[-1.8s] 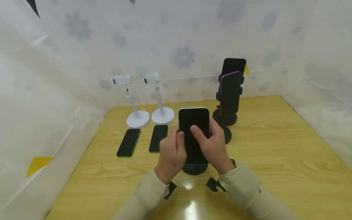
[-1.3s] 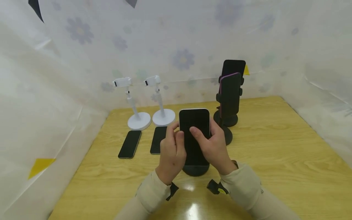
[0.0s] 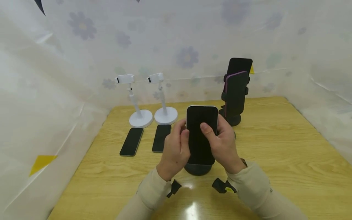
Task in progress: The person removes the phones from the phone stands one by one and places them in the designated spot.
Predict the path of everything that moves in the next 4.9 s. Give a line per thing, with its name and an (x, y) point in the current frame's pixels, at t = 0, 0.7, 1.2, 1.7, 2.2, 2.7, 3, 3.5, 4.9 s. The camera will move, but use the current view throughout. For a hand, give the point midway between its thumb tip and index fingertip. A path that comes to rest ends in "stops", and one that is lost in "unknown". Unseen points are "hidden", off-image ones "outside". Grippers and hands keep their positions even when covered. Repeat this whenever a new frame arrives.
left hand: (192, 125) (193, 129) (193, 129) (193, 130) (192, 131) (192, 132) (191, 132) (191, 129) (199, 151)

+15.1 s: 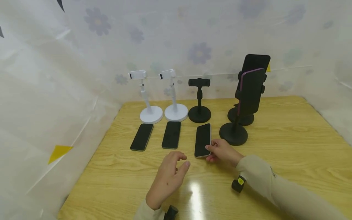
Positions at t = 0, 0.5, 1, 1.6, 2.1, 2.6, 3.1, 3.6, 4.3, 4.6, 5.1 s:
black phone with white edge: (203, 140) (200, 135) (198, 135) (200, 128) stops
black phone with purple edge: (251, 92) (251, 92) (251, 92) (251, 92) (251, 92) (251, 92) (251, 92) (251, 91) (250, 95) (248, 99) (242, 107)
black phone stand: (235, 125) (235, 125) (235, 125) (235, 125) (235, 125) (235, 125) (235, 125) (236, 127) (236, 130) (235, 134) (230, 143)
left hand: (190, 160) (190, 160) (190, 162) (193, 160) (199, 139) (212, 123) (221, 113) (236, 96) (240, 95) (237, 96) (232, 101)
right hand: (210, 148) (206, 147) (207, 145) (210, 150) (248, 149) (262, 121) (265, 97) (256, 92) (255, 89) (249, 90) (243, 98)

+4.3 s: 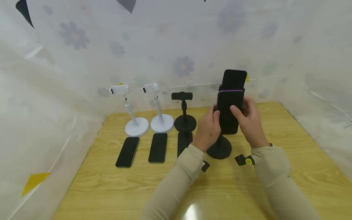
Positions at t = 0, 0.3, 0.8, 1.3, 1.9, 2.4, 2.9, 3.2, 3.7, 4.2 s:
black phone with purple edge: (229, 112) (227, 116) (221, 126) (221, 130) (221, 128) (223, 130) stops
black phone stand: (220, 140) (219, 144) (215, 154) (214, 158) stops
left hand: (221, 108) (219, 110) (213, 116) (212, 120) (211, 121) (212, 122) (210, 119) stops
right hand: (235, 103) (229, 105) (223, 113) (221, 117) (221, 118) (225, 117) (225, 116) (225, 117) stops

